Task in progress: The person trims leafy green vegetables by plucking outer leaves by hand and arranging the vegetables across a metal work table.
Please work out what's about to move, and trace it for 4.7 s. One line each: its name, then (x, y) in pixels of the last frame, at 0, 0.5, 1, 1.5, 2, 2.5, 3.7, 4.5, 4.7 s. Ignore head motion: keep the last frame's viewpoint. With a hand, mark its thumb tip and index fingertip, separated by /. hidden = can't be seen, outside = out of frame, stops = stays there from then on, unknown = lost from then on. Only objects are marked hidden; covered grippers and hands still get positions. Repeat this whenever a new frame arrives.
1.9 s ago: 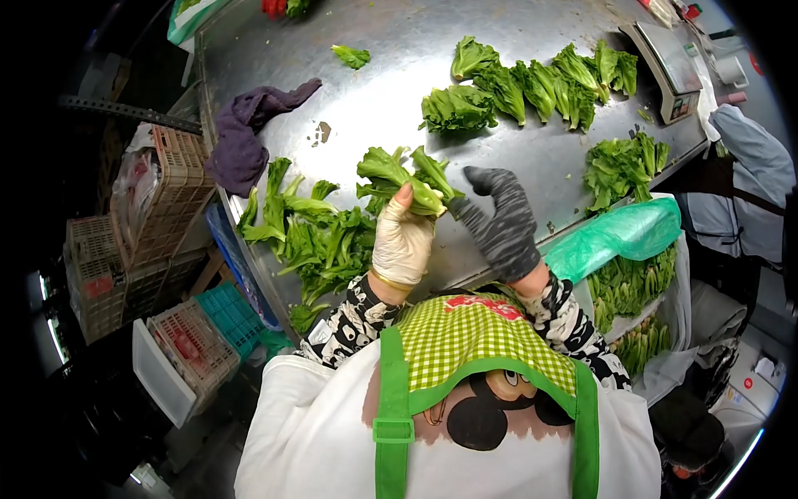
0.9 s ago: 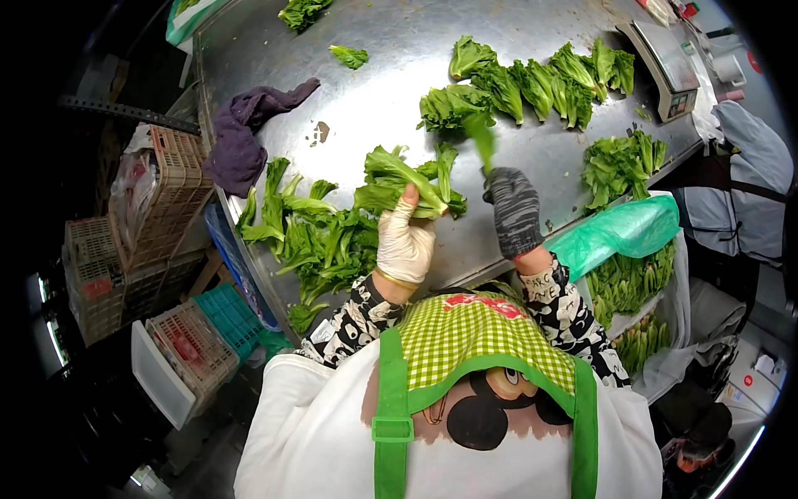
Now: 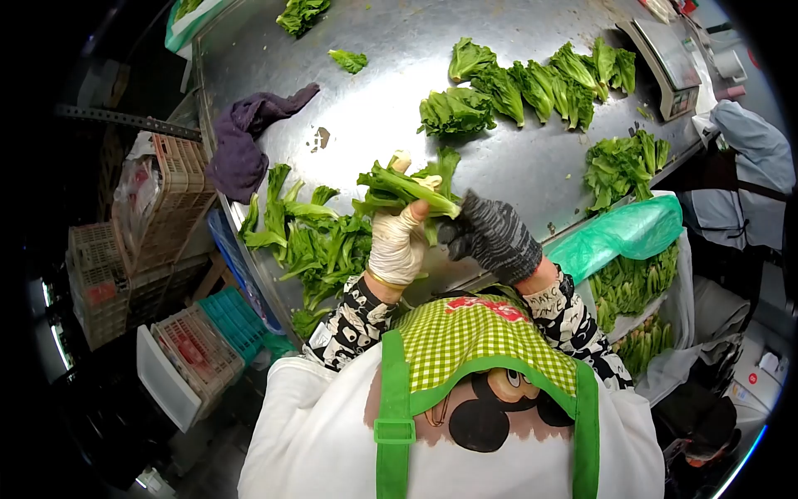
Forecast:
green lettuce head: (409, 190) (417, 180) (422, 181) (405, 184) (530, 88) (503, 72) (507, 92) stops
green lettuce head: hidden hidden hidden hidden hidden (449, 106) (423, 156) (428, 167) (438, 167)
small lettuce head: hidden hidden hidden hidden hidden hidden (429, 139) (493, 151) (495, 155)
left hand: (421, 203)/(412, 167) (411, 193)/(424, 181) (429, 204)/(438, 178) (422, 190)/(418, 170) (477, 165)/(465, 143) (458, 209)/(452, 204) (403, 128)/(423, 136) (419, 162)/(438, 154) (435, 175)/(443, 171)
right hand: (462, 196)/(446, 213) (451, 217)/(458, 188) (462, 209)/(456, 198) (482, 202)/(484, 191) (534, 128)/(532, 116) (481, 123)/(491, 86) (461, 203)/(473, 167) (494, 177)/(495, 168) (474, 191)/(474, 188)

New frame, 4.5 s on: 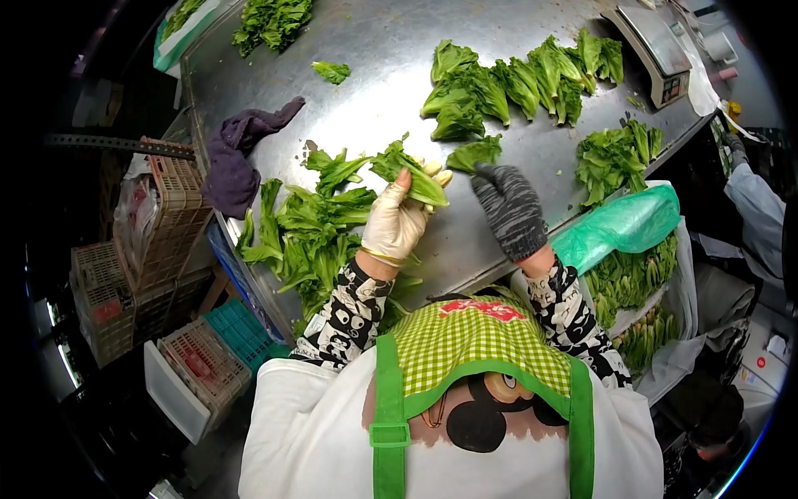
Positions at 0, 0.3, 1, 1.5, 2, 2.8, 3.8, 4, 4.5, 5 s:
green lettuce head: (410, 176) (420, 175) (421, 170) (419, 180) (398, 200) (414, 189) (383, 186) (403, 182) stops
small lettuce head: (475, 155) (477, 158) (477, 158) (477, 158) (477, 158) (448, 166) (416, 161) (440, 162) (447, 170) (452, 172)
left hand: (402, 171)/(421, 161) (418, 183)/(426, 179) (421, 186)/(430, 187) (429, 192)/(436, 189) (412, 206)/(427, 195) (428, 188)/(436, 182) (416, 180)/(409, 169) (430, 181)/(429, 178) (422, 178)/(432, 166) (429, 185)/(433, 177)
right hand: (477, 181)/(479, 171) (458, 196)/(458, 193) (457, 202)/(456, 195) (458, 211)/(456, 199) (453, 212)/(459, 212) (470, 191)/(461, 203) (464, 210)/(471, 201) (453, 198)/(456, 189) (461, 212)/(453, 198) (460, 202)/(458, 192)

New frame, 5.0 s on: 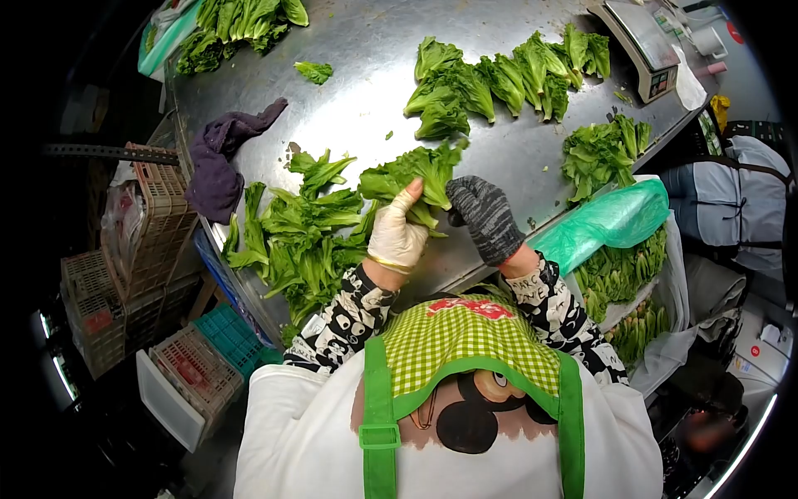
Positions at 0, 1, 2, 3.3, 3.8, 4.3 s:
green lettuce head: (391, 185) (454, 97) (564, 37) (569, 51) stops
small lettuce head: (435, 172) (474, 104) (578, 39) (580, 58) stops
leafy lettuce head: (430, 97) (430, 97) (428, 100) (410, 172) (413, 186) (412, 187)
left hand: (413, 185)/(417, 177) (471, 128)/(465, 114) (420, 112)/(409, 99) (418, 178)/(426, 164) (433, 192)/(446, 190) (448, 214)/(438, 191)
right hand: (445, 202)/(443, 192) (470, 160)/(483, 117) (568, 78)/(574, 63) (451, 210)/(456, 186) (468, 210)/(461, 185) (457, 213)/(454, 195)

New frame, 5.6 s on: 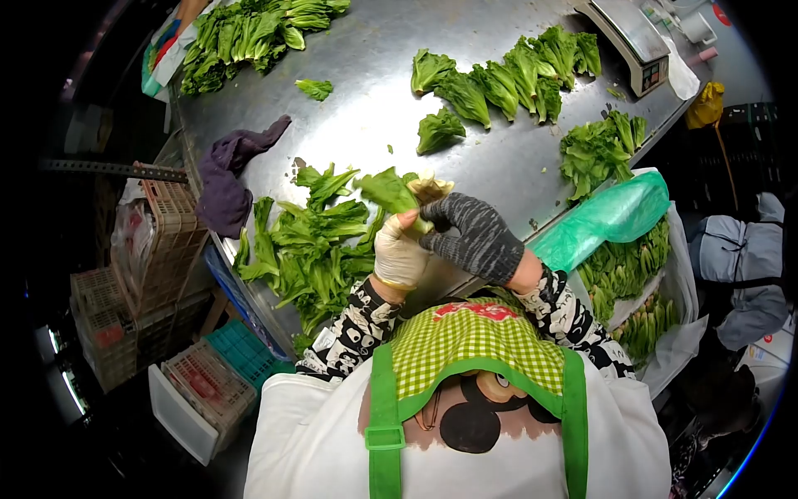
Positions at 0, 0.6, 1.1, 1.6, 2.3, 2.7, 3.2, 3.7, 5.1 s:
leafy lettuce head: (393, 193) (397, 123) (409, 140) (412, 178) (369, 200) (391, 178) (399, 173) (401, 175) (427, 167)
small lettuce head: (440, 131) (440, 131) (451, 144) (460, 153) (436, 160) (408, 166) (418, 165) (423, 175) (443, 166)
left hand: (410, 211)/(424, 191) (425, 141)/(405, 125) (428, 152)/(427, 153) (446, 183)/(427, 172) (394, 203)/(385, 196) (406, 180)/(410, 173) (408, 185)/(412, 178) (430, 196)/(413, 167) (442, 177)/(446, 165)
right hand: (427, 243)/(426, 215) (430, 245)/(437, 234) (452, 188)/(451, 185) (452, 196)/(452, 189) (452, 189)/(455, 186) (435, 231)/(444, 217) (443, 197)/(445, 185) (449, 206)/(454, 195) (460, 212)/(466, 206)

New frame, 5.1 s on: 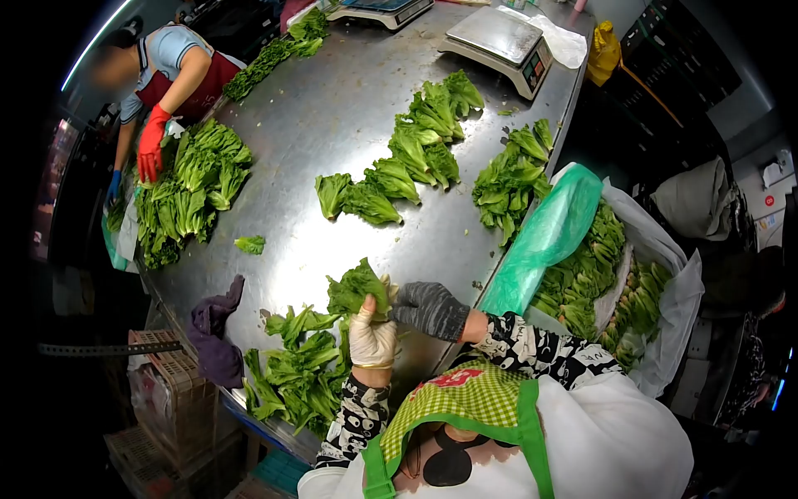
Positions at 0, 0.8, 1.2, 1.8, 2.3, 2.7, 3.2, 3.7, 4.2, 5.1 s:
leafy lettuce head: (353, 292) (347, 303) (334, 299) (348, 267) (393, 232) (432, 185) (471, 140) stops
small lettuce head: (367, 283) (360, 294) (347, 290) (364, 256) (409, 226) (446, 182) (483, 139) (473, 145) stops
green lettuce head: (332, 195) (332, 195) (332, 195) (332, 195) (332, 195) (332, 195) (332, 195) (329, 191) (317, 223) (339, 279)
pile of loose lettuce leaves: (509, 185) (503, 195) (489, 226) (419, 355) stops
left hand: (366, 297)/(370, 280) (357, 305)/(361, 298) (343, 302)/(348, 295) (363, 270)/(369, 261) (406, 229)/(408, 222) (438, 203)/(438, 200) (347, 188)/(335, 189) (337, 190)/(316, 196) (314, 223)/(317, 222) (347, 296)/(348, 284)
right hand: (393, 318)/(400, 307) (497, 195)/(505, 162) (480, 210)/(480, 188) (455, 234)/(452, 210) (441, 280)/(441, 254) (432, 226)/(443, 189) (477, 157)/(485, 124) (465, 165)/(481, 127) (476, 180)/(470, 150) (376, 286)/(372, 279)

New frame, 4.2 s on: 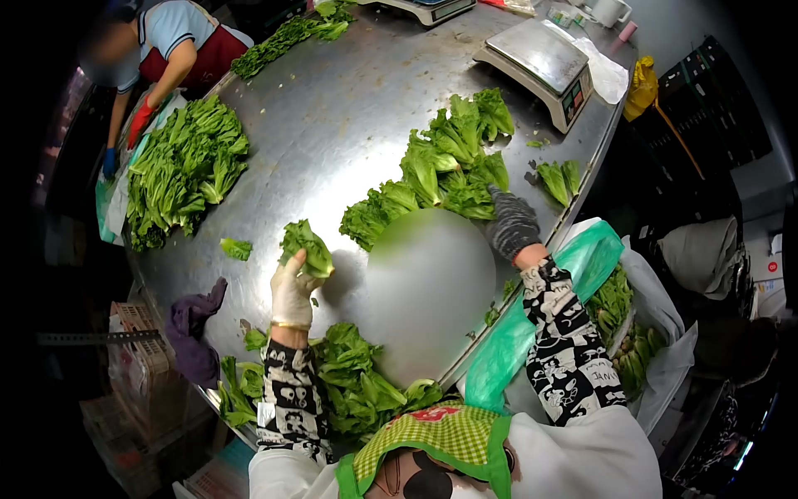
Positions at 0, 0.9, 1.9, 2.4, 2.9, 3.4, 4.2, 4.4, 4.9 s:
green lettuce head: (307, 248) (330, 321) (332, 351) (334, 367) (333, 352) (335, 357) (472, 222) stops
pile of loose lettuce leaves: (397, 397) (397, 397) (397, 397) (397, 397) (397, 397) (397, 397) (397, 397) (397, 397) (355, 422)
large pile of loose lettuce leaves: (324, 379) (324, 379) (324, 379) (324, 379) (324, 379) (324, 379) (324, 379) (324, 379) (270, 405)
left hand: (303, 250)/(307, 245) (329, 355)/(332, 340) (293, 394)/(322, 379) (315, 386)/(325, 377) (335, 378)/(337, 374) (308, 377)/(328, 368) (323, 407)/(303, 385) (266, 423)/(230, 420) (311, 417)/(263, 405)
right hand: (491, 221)/(491, 186) (362, 348)/(359, 335) (355, 378)/(353, 366) (368, 353)/(366, 352) (362, 386)/(355, 375) (369, 362)/(369, 344) (474, 250)/(482, 235) (427, 287)/(432, 254) (305, 416)/(282, 375)

